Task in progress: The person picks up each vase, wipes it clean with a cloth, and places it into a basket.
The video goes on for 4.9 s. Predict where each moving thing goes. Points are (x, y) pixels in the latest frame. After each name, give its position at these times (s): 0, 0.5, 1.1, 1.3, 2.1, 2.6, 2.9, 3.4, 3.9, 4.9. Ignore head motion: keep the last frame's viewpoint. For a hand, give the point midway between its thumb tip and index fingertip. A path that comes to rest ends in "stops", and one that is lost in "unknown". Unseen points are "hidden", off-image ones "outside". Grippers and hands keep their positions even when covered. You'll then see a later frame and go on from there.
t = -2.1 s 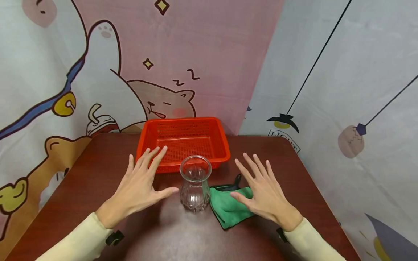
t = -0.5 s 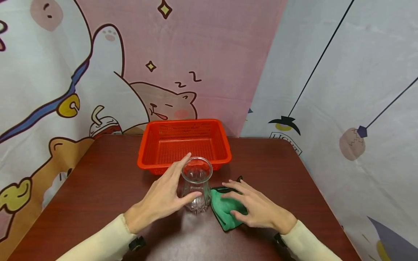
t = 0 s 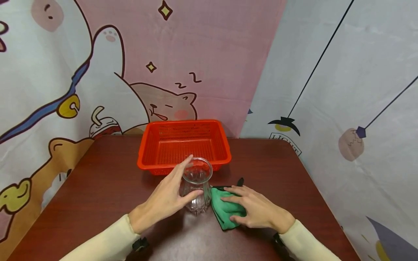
green cloth: (227, 207) (229, 202) (230, 199) (230, 199) (229, 198) (229, 196) (229, 195) (232, 190) (230, 187) (218, 189)
right hand: (230, 210) (229, 203) (230, 198) (230, 197) (230, 197) (233, 195) (231, 193) (233, 187) (234, 179) (217, 182)

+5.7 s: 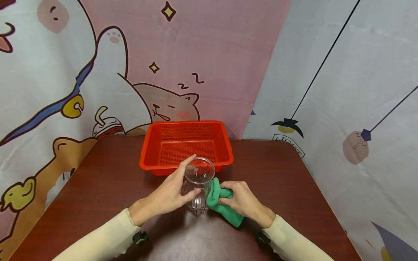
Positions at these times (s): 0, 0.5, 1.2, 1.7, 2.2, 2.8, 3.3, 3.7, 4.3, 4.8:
green cloth: (222, 202) (223, 204) (224, 206) (223, 205) (223, 205) (222, 202) (221, 198) (220, 195) (220, 191) (222, 188)
right hand: (221, 198) (223, 201) (222, 205) (222, 202) (222, 201) (222, 197) (220, 194) (219, 190) (219, 184) (223, 179)

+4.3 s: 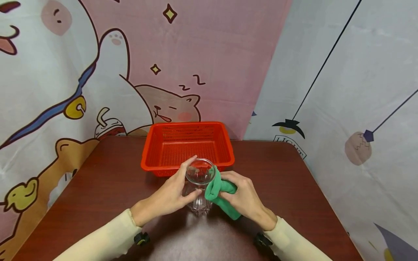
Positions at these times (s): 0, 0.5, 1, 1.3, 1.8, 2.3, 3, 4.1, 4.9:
green cloth: (221, 192) (223, 188) (223, 188) (222, 189) (221, 190) (221, 193) (221, 196) (224, 202) (224, 204)
right hand: (220, 185) (224, 180) (224, 180) (222, 180) (220, 182) (219, 185) (220, 189) (223, 198) (220, 205)

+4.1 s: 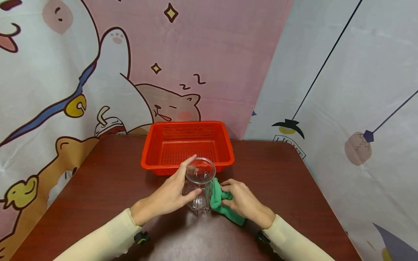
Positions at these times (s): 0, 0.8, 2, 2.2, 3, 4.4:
green cloth: (223, 202) (223, 203) (221, 204) (220, 205) (221, 205) (220, 191)
right hand: (223, 197) (220, 204) (224, 201) (222, 201) (222, 200) (218, 181)

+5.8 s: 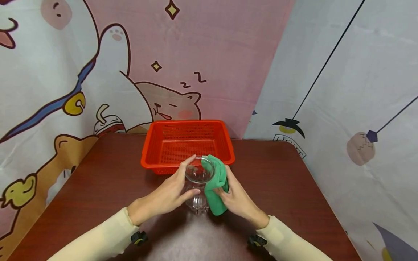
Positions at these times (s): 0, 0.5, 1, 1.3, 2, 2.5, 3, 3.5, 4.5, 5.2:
green cloth: (217, 185) (217, 188) (220, 192) (220, 195) (222, 200) (222, 202) (222, 202) (221, 202) (221, 198) (219, 194)
right hand: (217, 175) (217, 179) (218, 186) (219, 190) (224, 198) (223, 199) (222, 199) (221, 198) (220, 194) (217, 187)

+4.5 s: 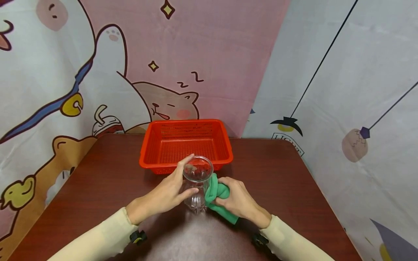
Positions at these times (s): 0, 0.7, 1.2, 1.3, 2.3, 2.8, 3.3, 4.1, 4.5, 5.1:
green cloth: (219, 197) (217, 193) (221, 185) (223, 182) (229, 182) (231, 183) (229, 184) (218, 192) (219, 198) (219, 202)
right hand: (218, 193) (215, 186) (219, 177) (222, 175) (228, 174) (231, 174) (228, 176) (217, 186) (219, 195) (221, 200)

